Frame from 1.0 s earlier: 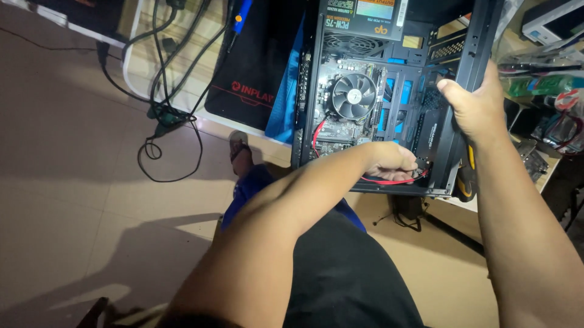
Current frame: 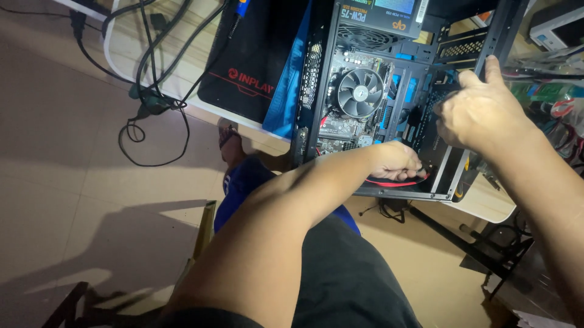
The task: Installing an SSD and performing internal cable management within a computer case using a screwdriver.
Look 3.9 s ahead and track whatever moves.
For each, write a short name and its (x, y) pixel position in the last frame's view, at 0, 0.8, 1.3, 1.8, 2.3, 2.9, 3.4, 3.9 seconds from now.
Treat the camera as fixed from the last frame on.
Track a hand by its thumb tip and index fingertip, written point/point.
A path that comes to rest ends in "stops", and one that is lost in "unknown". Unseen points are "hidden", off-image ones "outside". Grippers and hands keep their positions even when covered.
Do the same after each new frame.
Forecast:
left hand: (420, 168)/(422, 169) (417, 169)/(420, 166) (419, 171)/(421, 166) (422, 173)/(424, 168) (421, 172)/(421, 163) (420, 171)/(419, 162) (420, 170)/(418, 160) (424, 172)/(432, 111)
right hand: (438, 124)/(468, 133) (449, 121)/(455, 124) (445, 119)/(452, 127) (447, 118)/(451, 126) (447, 118)/(449, 127) (442, 123)/(449, 128) (446, 127)/(449, 132) (462, 104)/(453, 89)

